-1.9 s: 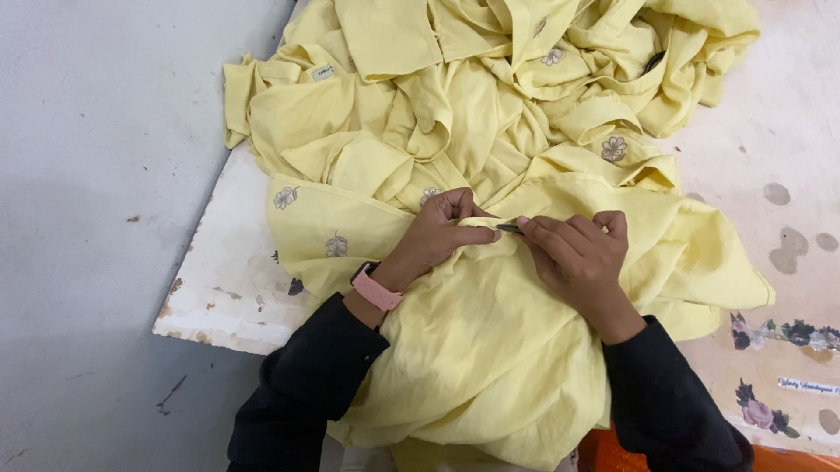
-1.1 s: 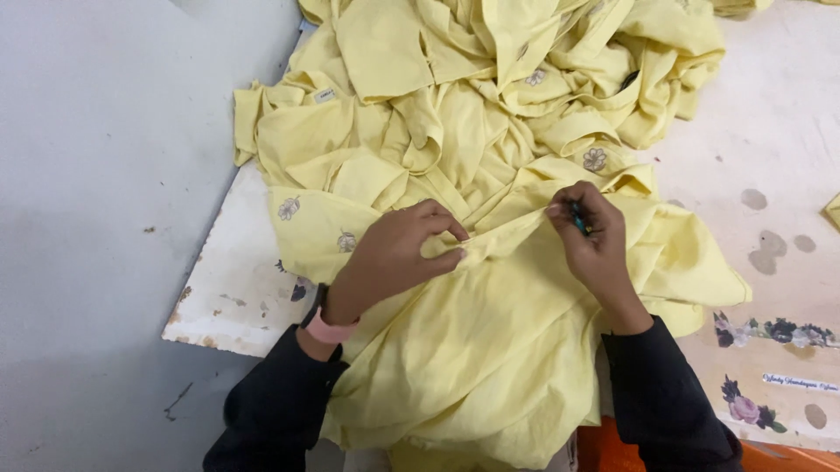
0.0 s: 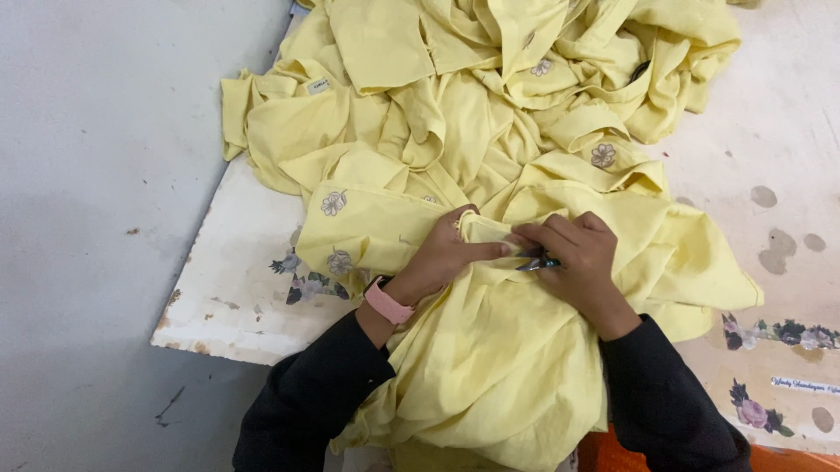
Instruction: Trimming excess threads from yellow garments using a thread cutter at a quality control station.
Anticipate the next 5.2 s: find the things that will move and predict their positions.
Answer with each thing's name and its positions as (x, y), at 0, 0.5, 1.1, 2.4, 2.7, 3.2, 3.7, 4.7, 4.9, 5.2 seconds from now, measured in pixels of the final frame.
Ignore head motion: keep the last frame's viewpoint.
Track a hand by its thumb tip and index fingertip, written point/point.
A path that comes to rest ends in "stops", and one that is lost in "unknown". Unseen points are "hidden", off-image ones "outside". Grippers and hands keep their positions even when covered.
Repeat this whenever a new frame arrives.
thread cutter: (538, 260) (541, 222) (523, 224) (512, 225) (512, 225) (530, 235) (569, 218) (507, 235) (532, 238) (500, 290)
left hand: (522, 251)/(490, 233) (501, 236)/(487, 218) (501, 235)/(491, 218) (510, 237)/(487, 222) (508, 239)/(486, 222) (505, 242)/(484, 227) (509, 257)/(486, 244) (499, 246)/(471, 241) (505, 247)/(482, 236) (483, 212)/(483, 210)
right hand: (516, 236)/(519, 232) (527, 225)/(535, 208) (525, 221)/(524, 214) (533, 230)/(522, 221) (536, 238)/(523, 224) (517, 233)/(521, 215) (553, 211)/(560, 207) (526, 235)/(517, 230) (507, 242)/(524, 227) (452, 295)/(485, 289)

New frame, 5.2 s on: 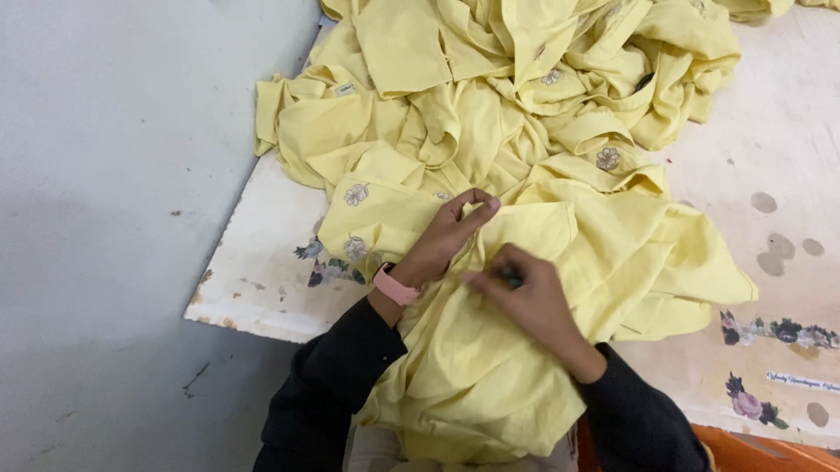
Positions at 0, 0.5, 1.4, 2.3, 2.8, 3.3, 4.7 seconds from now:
thread cutter: (509, 275) (634, 278) (654, 270) (786, 300) (807, 298) (649, 316) (581, 303)
yellow embroidered garment: (512, 308) (520, 334) (546, 333) (556, 336) (546, 341) (538, 340) (552, 342)
left hand: (496, 202)/(495, 201) (474, 247)/(467, 220) (523, 269)/(532, 263) (463, 231)/(438, 206) (417, 199)/(411, 188) (506, 231)/(496, 218) (544, 308)/(531, 273)
right hand: (464, 278)/(494, 274) (608, 258)/(603, 257) (628, 255)/(654, 242) (757, 246)/(761, 265) (782, 253)/(788, 269) (595, 292)/(626, 260) (570, 296)/(577, 291)

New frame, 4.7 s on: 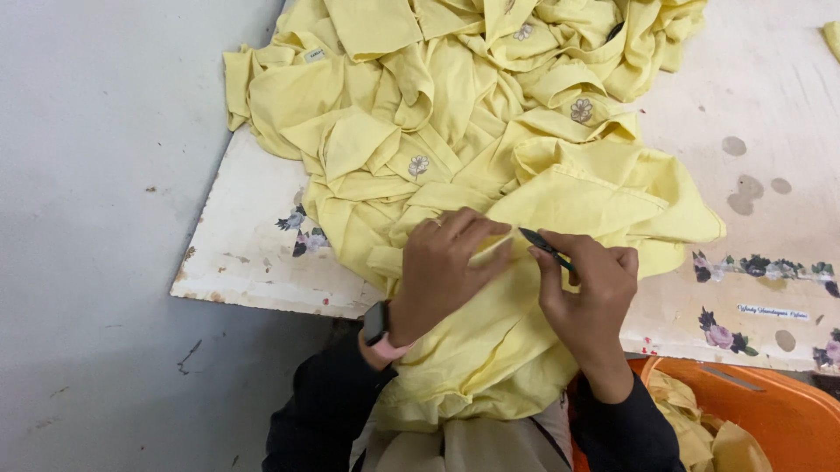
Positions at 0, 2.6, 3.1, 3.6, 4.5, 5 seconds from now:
thread cutter: (547, 249) hidden hidden (803, 271) hidden hidden
yellow embroidered garment: (512, 275) (468, 230) stops
yellow embroidered garment: hidden outside outside (597, 100) outside (659, 39)
left hand: (514, 258)/(501, 225) (495, 110)/(484, 76) outside (618, 392)/(651, 386) outside outside

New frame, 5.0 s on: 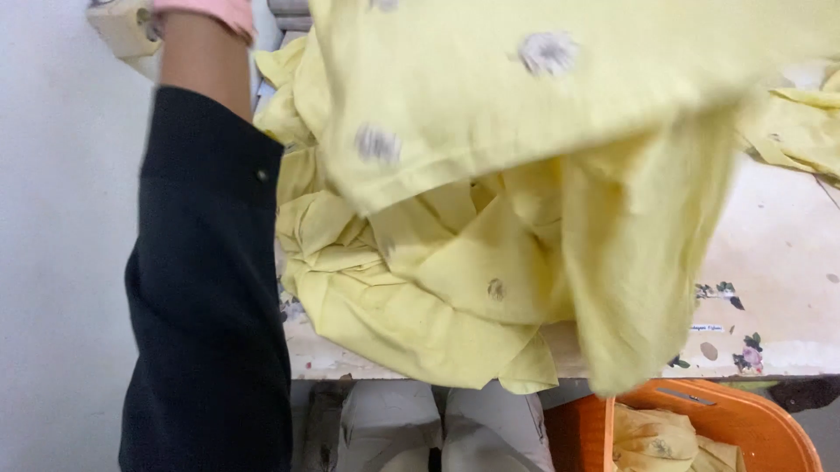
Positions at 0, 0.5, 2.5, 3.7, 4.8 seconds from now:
thread cutter: hidden hidden hidden (408, 299) (493, 197)
yellow embroidered garment: (551, 131) (470, 222) (450, 49) (481, 191) (483, 190)
left hand: (251, 48)/(248, 31) (257, 393)/(255, 358) (258, 149)/(315, 119) (358, 140)/(321, 149) (421, 246)/(441, 244)

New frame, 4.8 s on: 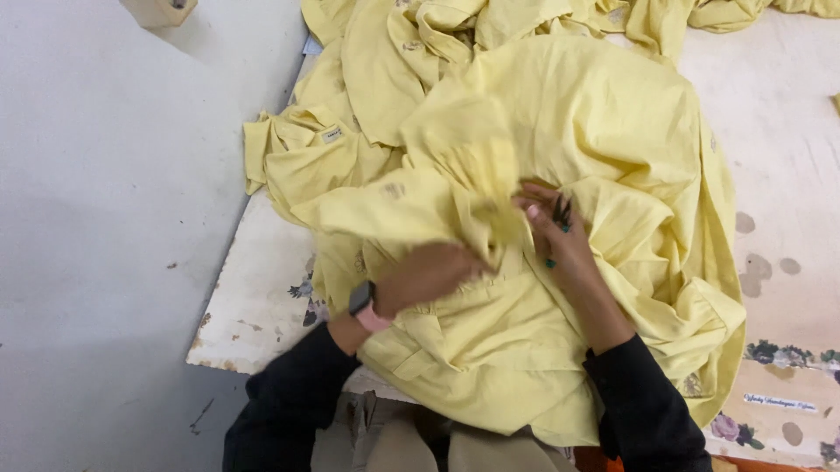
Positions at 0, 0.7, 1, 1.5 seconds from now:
thread cutter: (560, 218) (581, 226) (582, 225) (575, 235)
yellow embroidered garment: (551, 216) (560, 218) (532, 213) (539, 229)
left hand: (466, 268)/(489, 266) (503, 239)/(491, 198) (314, 159)/(276, 172) (461, 211)/(477, 198)
right hand: (528, 209)/(530, 185) (550, 216)/(557, 210) (565, 207)/(564, 211) (531, 238)/(544, 221)

